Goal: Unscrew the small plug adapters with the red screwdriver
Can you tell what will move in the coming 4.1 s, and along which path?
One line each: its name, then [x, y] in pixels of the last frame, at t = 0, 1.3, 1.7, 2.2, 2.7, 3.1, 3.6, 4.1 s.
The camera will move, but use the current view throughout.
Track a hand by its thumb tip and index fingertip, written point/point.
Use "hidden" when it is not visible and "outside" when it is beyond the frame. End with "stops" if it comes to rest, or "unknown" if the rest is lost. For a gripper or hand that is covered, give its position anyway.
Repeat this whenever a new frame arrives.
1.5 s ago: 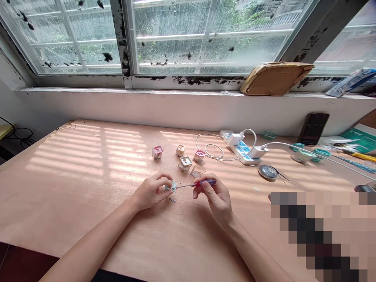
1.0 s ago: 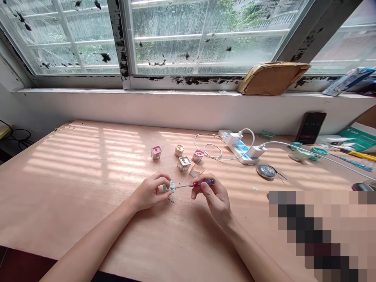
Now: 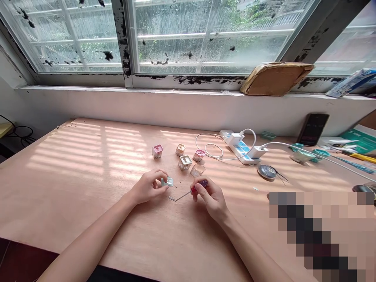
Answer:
light blue plug adapter part: [168, 182] [169, 186] [173, 189] stops
left hand: [166, 187]/[167, 185] [173, 191]/[169, 187] [174, 194]/[172, 190] stops
right hand: [196, 182]/[194, 188] [195, 179]/[194, 185] [193, 180]/[192, 185] [195, 179]/[193, 184] [192, 183]/[190, 188] [186, 193]/[184, 196] [188, 191]/[186, 194] [189, 189]/[188, 192]

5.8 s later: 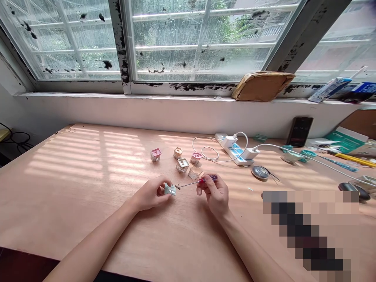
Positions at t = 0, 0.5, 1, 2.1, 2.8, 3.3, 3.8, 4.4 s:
red and blue handled screwdriver: [199, 182] [194, 183] [201, 181] [198, 185] [190, 187] [192, 187] stops
small metal contact strip: [177, 187] [177, 186] [178, 185] hidden hidden hidden hidden [176, 195]
right hand: [206, 175]/[203, 179] [199, 177]/[197, 181] [206, 174]/[203, 178] [199, 176]/[198, 183] [191, 180]/[191, 186] [193, 179]/[193, 185] [194, 179]/[194, 185] [197, 176]/[197, 183]

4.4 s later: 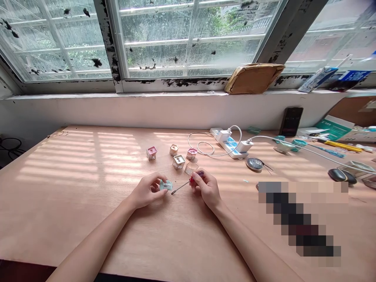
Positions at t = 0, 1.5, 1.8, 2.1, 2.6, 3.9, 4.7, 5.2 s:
red and blue handled screwdriver: [191, 181] [190, 180] [195, 179] [194, 177] [191, 179] [196, 175] [191, 177] [194, 178]
right hand: [192, 172]/[193, 179] [191, 172]/[192, 180] [198, 168]/[197, 177] [197, 168]/[195, 176] [193, 170]/[193, 176] [200, 168]/[198, 174] [194, 169]/[193, 176] [197, 171]/[196, 177]

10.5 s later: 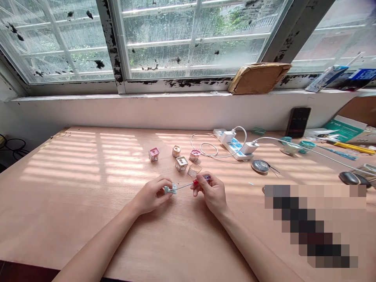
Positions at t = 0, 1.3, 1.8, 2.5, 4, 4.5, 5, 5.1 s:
red and blue handled screwdriver: [195, 183] [198, 182] [193, 186] [190, 187] [190, 188] stops
right hand: [197, 175]/[197, 181] [200, 172]/[200, 179] [192, 179]/[194, 184] [190, 181]/[192, 185] [188, 182]/[193, 187] [188, 188]/[192, 191] stops

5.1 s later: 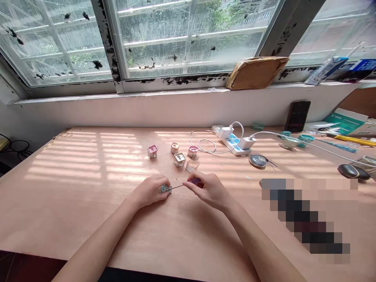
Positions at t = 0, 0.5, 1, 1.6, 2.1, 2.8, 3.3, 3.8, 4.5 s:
red and blue handled screwdriver: [187, 184] [187, 184] [207, 171] [204, 171] [205, 171] [202, 173] [197, 176] [196, 175] [202, 170]
light blue plug adapter part: [165, 190] [166, 189] [159, 173] [159, 174] [161, 175] [162, 177] [162, 178] [163, 178] [167, 186]
left hand: [167, 191]/[170, 190] [167, 191]/[170, 190] [162, 176]/[159, 170] [160, 175]/[165, 169] [161, 178]/[161, 172] [162, 180]/[161, 176] [162, 181]/[163, 177] [162, 181]/[163, 176] [165, 190]/[168, 187]
right hand: [183, 182]/[191, 187] [184, 179]/[192, 187] [208, 163]/[208, 174] [205, 164]/[206, 174] [206, 164]/[206, 174] [202, 166]/[204, 175] [195, 170]/[199, 179] [194, 170]/[199, 178] [202, 166]/[205, 169]

